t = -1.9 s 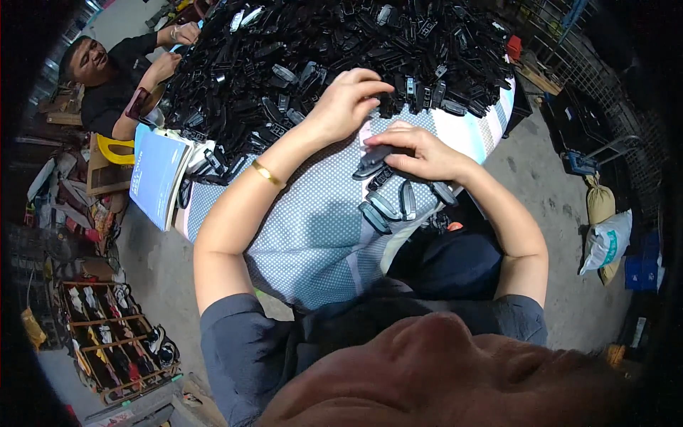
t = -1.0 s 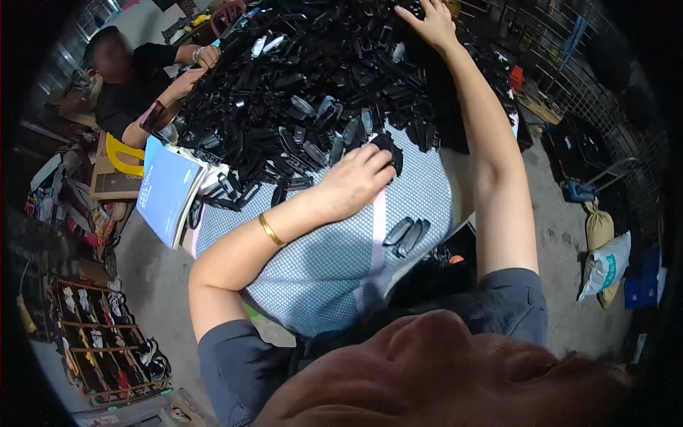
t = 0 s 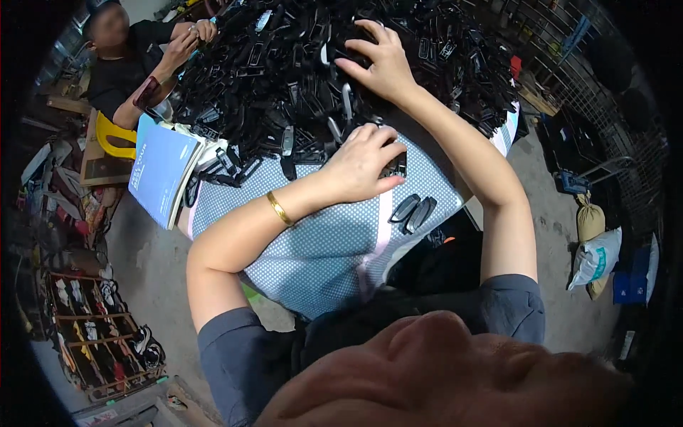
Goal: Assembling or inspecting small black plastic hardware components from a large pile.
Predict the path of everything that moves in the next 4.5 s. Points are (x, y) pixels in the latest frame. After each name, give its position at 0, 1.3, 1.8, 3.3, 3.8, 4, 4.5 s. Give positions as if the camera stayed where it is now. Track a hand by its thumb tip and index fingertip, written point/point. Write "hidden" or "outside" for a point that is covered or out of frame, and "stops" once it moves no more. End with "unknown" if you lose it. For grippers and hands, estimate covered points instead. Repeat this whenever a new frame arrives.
black plastic clip: hidden (412, 148) (408, 139) (421, 202) stops
black plastic clip: hidden hidden hidden hidden (400, 135) (401, 136) (408, 149)
left hand: (395, 182)/(402, 150) (406, 159)/(407, 140) (398, 149)/(403, 129) (394, 166)/(396, 149) (396, 146)/(397, 119) (394, 141)/(398, 118) (394, 141)/(407, 129)
right hand: (341, 64)/(349, 47) (430, 144)/(421, 128) (412, 145)/(412, 138) (415, 137)/(418, 125) (411, 142)/(406, 139) (411, 144)/(410, 136) (398, 165)/(397, 155)

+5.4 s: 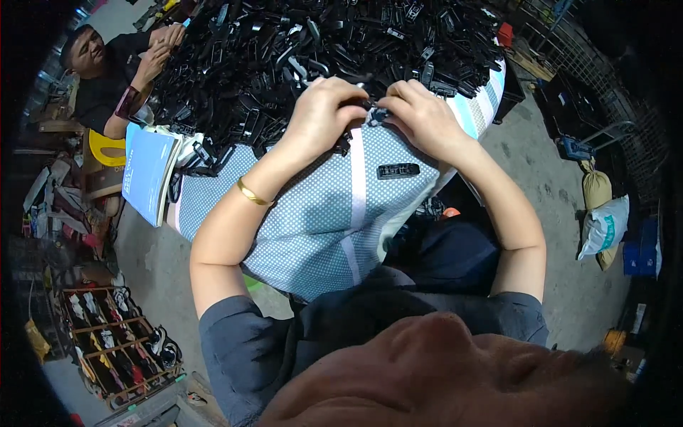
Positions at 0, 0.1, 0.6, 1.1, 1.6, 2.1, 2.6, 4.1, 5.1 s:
black plastic clip: (372, 105) (372, 98) (367, 104) (373, 105) (377, 115) (393, 167) stops
black plastic clip: hidden hidden hidden hidden hidden hidden (382, 111) (396, 152) (396, 152)
left hand: (359, 111)/(361, 96) (359, 106)/(363, 91) (365, 115)/(369, 90) (365, 106)/(367, 82) (366, 114)/(377, 92) (350, 147)/(360, 123) (370, 116)/(375, 100) (354, 130)/(356, 112) (366, 126)/(378, 96)
right hand: (394, 122)/(381, 106) (390, 115)/(384, 96) (378, 119)/(378, 99) (372, 120)/(375, 93) (375, 135)/(385, 124) (432, 105)/(442, 94) (394, 111)/(380, 93) (403, 120)/(402, 105) (404, 127)/(407, 113)

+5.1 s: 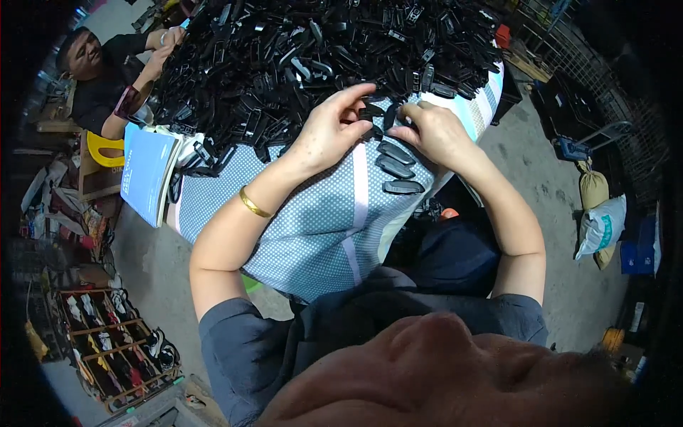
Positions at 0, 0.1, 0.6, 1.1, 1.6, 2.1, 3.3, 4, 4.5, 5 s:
black plastic clip: (370, 110) (369, 108) (374, 110) (376, 108) (377, 115) (380, 178) (367, 190) stops
left hand: (366, 127)/(378, 97) (364, 121)/(359, 83) (364, 119)/(361, 81) (365, 109)/(362, 72) (360, 107)/(374, 96) (355, 122)/(361, 107) (363, 108)/(362, 85) (360, 102)/(371, 84) (378, 128)/(384, 106) (394, 157)/(400, 149)
right hand: (403, 128)/(406, 114) (408, 122)/(407, 102) (386, 124)/(382, 103) (381, 122)/(382, 97) (371, 134)/(375, 117) (394, 175)/(390, 164) (379, 112)/(370, 86) (368, 133)/(367, 113) (418, 112)/(418, 93) (438, 99)/(445, 91)

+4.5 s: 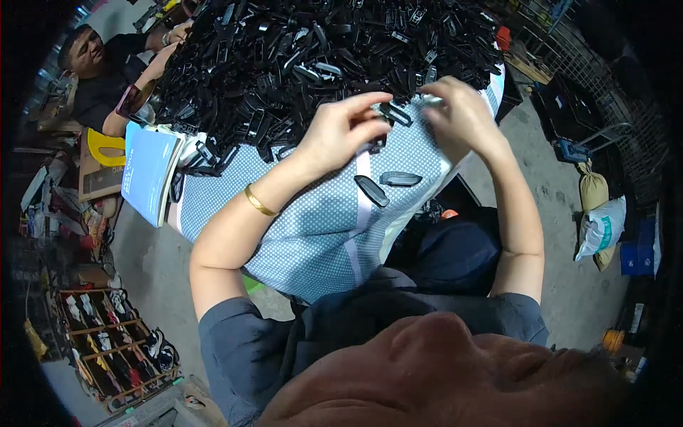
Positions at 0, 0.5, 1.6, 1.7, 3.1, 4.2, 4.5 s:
black plastic clip: hidden hidden (390, 120) (393, 115) (374, 157) (378, 167) (378, 167)
left hand: (381, 129)/(386, 107) (396, 157)/(403, 150) (384, 121)/(386, 106) (383, 119)/(385, 104) (324, 120)/(320, 100) (349, 119)/(342, 102) (348, 126)/(340, 112)
right hand: (421, 113)/(420, 94) (440, 101)/(447, 92) (407, 100)/(406, 71) (405, 99)/(403, 72) (385, 153)/(387, 140) (384, 148)/(379, 142) (395, 137)/(389, 132)

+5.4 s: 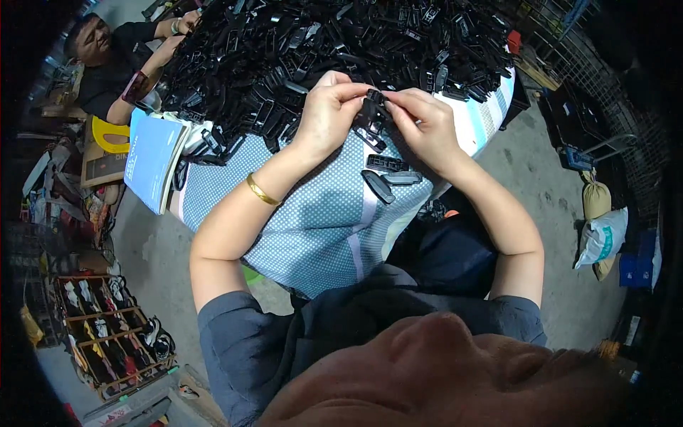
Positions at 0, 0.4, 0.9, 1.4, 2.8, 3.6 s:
black plastic clip: (372, 107) (379, 96) (382, 102) (375, 93) (344, 179) (344, 179)
black plastic clip: hidden hidden hidden hidden (274, 123) (363, 105)
left hand: (356, 99)/(368, 90) (367, 97)/(372, 82) (373, 105)/(380, 85) (359, 94)/(365, 71) (277, 131)/(264, 115) (363, 118)/(357, 100)
right hand: (390, 108)/(384, 96) (379, 104)/(383, 82) (376, 117)/(377, 104) (381, 99)/(381, 81) (375, 107)/(372, 97) (371, 104)/(368, 92)

